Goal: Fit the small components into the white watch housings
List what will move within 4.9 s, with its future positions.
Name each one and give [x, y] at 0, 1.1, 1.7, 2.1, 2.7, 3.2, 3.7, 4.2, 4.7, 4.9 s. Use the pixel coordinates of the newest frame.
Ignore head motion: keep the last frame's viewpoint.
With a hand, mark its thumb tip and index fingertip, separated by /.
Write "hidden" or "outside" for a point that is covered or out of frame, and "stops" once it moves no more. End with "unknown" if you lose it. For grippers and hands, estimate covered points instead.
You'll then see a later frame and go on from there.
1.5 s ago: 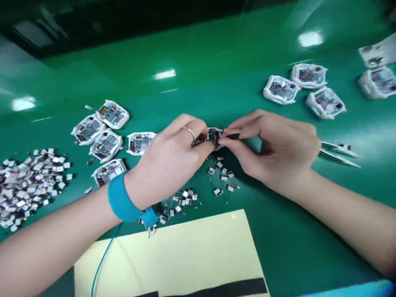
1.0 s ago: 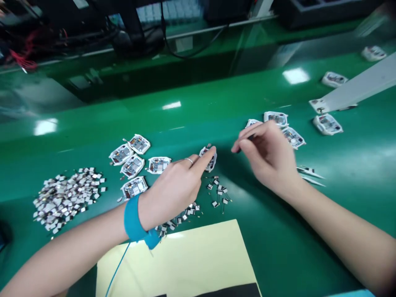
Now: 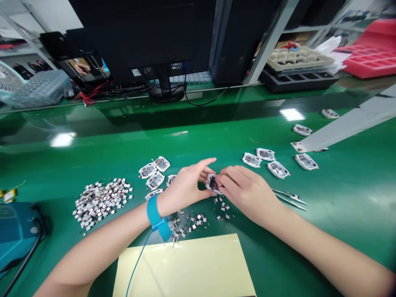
white watch housing: [214, 183] [214, 189] [216, 201] [219, 188] [186, 186] [163, 185] stops
white watch housing: [303, 130] [303, 130] [303, 130] [303, 130] [287, 127] [226, 174] [224, 181] [220, 181] [215, 180] [214, 182]
left hand: [215, 195]/[219, 161] [218, 205]/[208, 164] [220, 215]/[215, 177] [220, 194]/[218, 171] [184, 180]/[185, 170] [220, 202]/[216, 204] [207, 182]/[216, 179] [216, 192]/[219, 195] [209, 187]/[213, 187] [210, 184]/[213, 184]
right hand: [223, 181]/[221, 183] [215, 180]/[214, 184] [223, 191]/[222, 197] [239, 172]/[231, 173] [273, 125]/[273, 121] [221, 181]/[218, 167] [225, 180]/[226, 180] [231, 178]/[229, 183] [219, 184]/[218, 179] [218, 185]/[219, 179]

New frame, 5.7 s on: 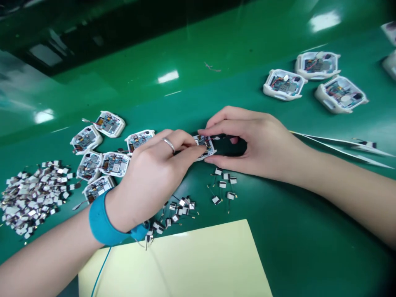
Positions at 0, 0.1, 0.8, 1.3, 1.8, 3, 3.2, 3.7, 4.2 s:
white watch housing: [204, 146] [204, 147] [210, 148] [214, 149] stops
right hand: [207, 158]/[198, 138] [208, 158]/[198, 138] [209, 159]/[200, 138] [209, 158]/[201, 138] [209, 158]/[200, 138] [210, 157]/[205, 143] stops

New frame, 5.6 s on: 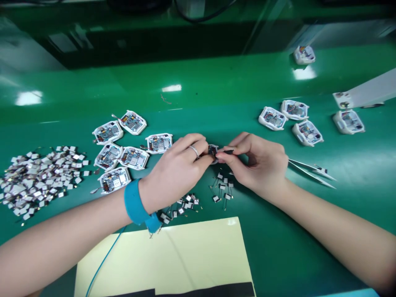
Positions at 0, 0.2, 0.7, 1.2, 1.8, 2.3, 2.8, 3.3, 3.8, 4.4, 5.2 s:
white watch housing: [213, 153] [210, 159] [205, 178] [208, 162] [222, 164] [223, 170] [224, 174] [221, 175] [204, 199] hidden [121, 167]
white watch housing: [304, 55] [304, 55] [304, 55] [304, 55] [304, 55] [304, 55] [304, 55] [304, 55] [304, 55] [304, 55] [256, 39]
thin black stick tool: [228, 152] [253, 139] hidden hidden hidden hidden hidden hidden hidden hidden [207, 212]
left hand: [209, 161]/[208, 161] [203, 166]/[214, 152] [200, 187]/[220, 137] [206, 170]/[217, 131] [210, 180]/[225, 118] [214, 187]/[225, 120] [215, 191]/[231, 127] [212, 192]/[228, 137] [196, 222]/[205, 148] unknown
right hand: [217, 154]/[233, 161] [249, 134]/[259, 138] [210, 173]/[205, 172] [217, 160]/[212, 160] [246, 158]/[219, 155] [231, 151]/[227, 157] [232, 155]/[232, 158] [234, 166]/[228, 171] [216, 185]/[217, 187] unknown

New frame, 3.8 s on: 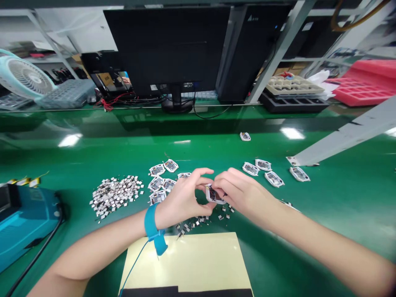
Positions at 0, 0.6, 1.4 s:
white watch housing: [215, 194] [196, 207] [181, 182]
white watch housing: [245, 136] [245, 136] [236, 133]
left hand: [212, 205]/[215, 175] [193, 219]/[197, 183] [177, 189]/[176, 168]
right hand: [219, 187]/[219, 192] [200, 201]/[200, 203] [230, 131]/[233, 127]

